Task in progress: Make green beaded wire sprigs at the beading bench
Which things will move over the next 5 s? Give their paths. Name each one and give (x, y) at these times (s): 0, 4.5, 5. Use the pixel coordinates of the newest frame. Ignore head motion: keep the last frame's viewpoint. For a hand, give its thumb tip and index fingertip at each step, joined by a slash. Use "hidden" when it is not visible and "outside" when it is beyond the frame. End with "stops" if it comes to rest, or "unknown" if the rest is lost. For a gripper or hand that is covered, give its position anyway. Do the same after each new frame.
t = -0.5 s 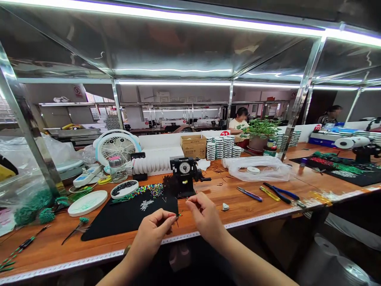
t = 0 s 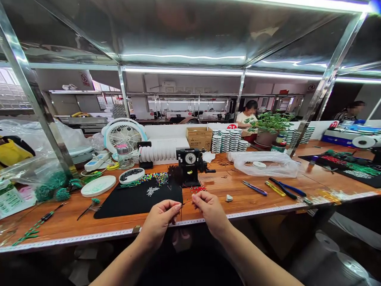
thin dark wire sprig: (181, 210) hidden (183, 226)

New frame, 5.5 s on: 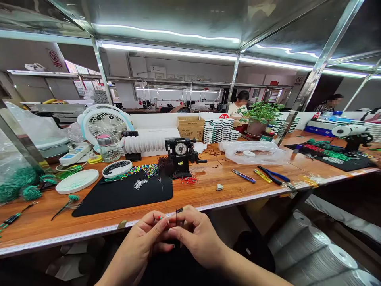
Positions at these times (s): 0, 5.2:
blue-handled pliers: (273, 175) (190, 222)
thin dark wire sprig: (176, 220) (167, 204)
left hand: (169, 217)/(169, 224) (169, 204)/(171, 211)
right hand: (169, 233)/(168, 223) (210, 234)/(186, 242)

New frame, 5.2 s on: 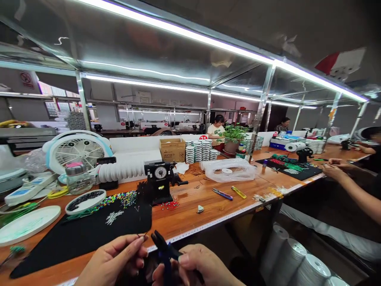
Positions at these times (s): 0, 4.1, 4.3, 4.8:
blue-handled pliers: (167, 253) (168, 272) (156, 278) (153, 275)
thin dark wire sprig: (144, 236) (141, 280) (141, 281) (144, 277)
left hand: (147, 236)/(149, 244) outside outside (147, 278)/outside
right hand: (185, 262)/(162, 277) (184, 273)/(185, 285) (174, 283)/outside (165, 272)/outside

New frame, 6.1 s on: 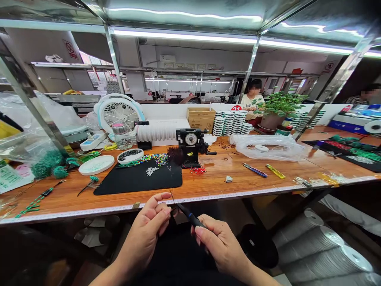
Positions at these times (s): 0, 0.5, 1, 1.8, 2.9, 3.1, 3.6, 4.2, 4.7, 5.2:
blue-handled pliers: (192, 218) (262, 174) (273, 170) (288, 166) stops
small blue thread snips: (255, 170) (255, 170) (255, 170) (242, 160) (233, 165) (238, 166) (248, 167) stops
slim yellow lighter: (275, 171) (275, 171) (275, 171) (275, 171) (275, 171) (275, 171) (269, 163) (240, 156) (236, 158) (237, 158)
thin dark wire sprig: (173, 202) (193, 189) (212, 177) (235, 168) (235, 159) (232, 159) (229, 158) (231, 151) (234, 151) (235, 151)
right hand: (197, 228)/(203, 243) (264, 181)/(263, 188) (270, 160)/(275, 161) (234, 162)/(237, 168) (238, 163)/(235, 171) (243, 159)/(242, 167) (265, 161)/(269, 158) (240, 144)/(229, 157) (236, 151)/(232, 158) (236, 153)/(233, 158)

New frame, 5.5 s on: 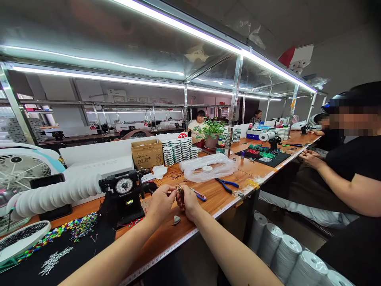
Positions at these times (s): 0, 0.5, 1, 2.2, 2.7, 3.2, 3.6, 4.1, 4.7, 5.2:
slim yellow lighter: (180, 195) (180, 195) (180, 195) (180, 196) (207, 188) (217, 196) stops
thin dark wire sprig: (177, 188) (178, 188) (178, 188) (177, 189) (159, 222) (113, 275) outside outside outside outside
left hand: (178, 189)/(179, 194) (178, 190)/(179, 193) (177, 190)/(179, 193) (178, 191)/(179, 194) (157, 214)/(156, 220) (105, 275)/(107, 283) outside outside/(89, 285) outside outside
right hand: (181, 186)/(178, 196) (182, 187)/(179, 196) (181, 187)/(179, 196) (183, 186)/(179, 197) (203, 187)/(204, 188) (109, 285)/outside outside outside outside outside

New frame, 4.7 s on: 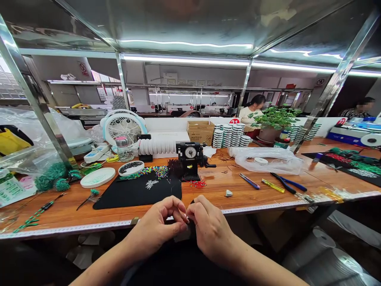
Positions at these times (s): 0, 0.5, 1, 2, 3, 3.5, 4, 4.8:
thin dark wire sprig: (187, 220) (185, 216) (183, 221) (179, 219) (131, 218) (137, 180) (139, 139) (142, 155)
left hand: (187, 224)/(187, 215) (187, 217)/(181, 228) (183, 222)/(179, 231) (178, 215)/(175, 227) (129, 217)/(123, 231) (136, 181)/(133, 190) (137, 140)/(136, 146) (142, 155)/(142, 162)
right hand: (195, 217)/(188, 220) (195, 214)/(188, 218) (194, 208)/(189, 213) (182, 219)/(182, 224) (159, 178)/(163, 176) (144, 176)/(142, 180) (146, 139)/(144, 140) (145, 137)/(144, 139)

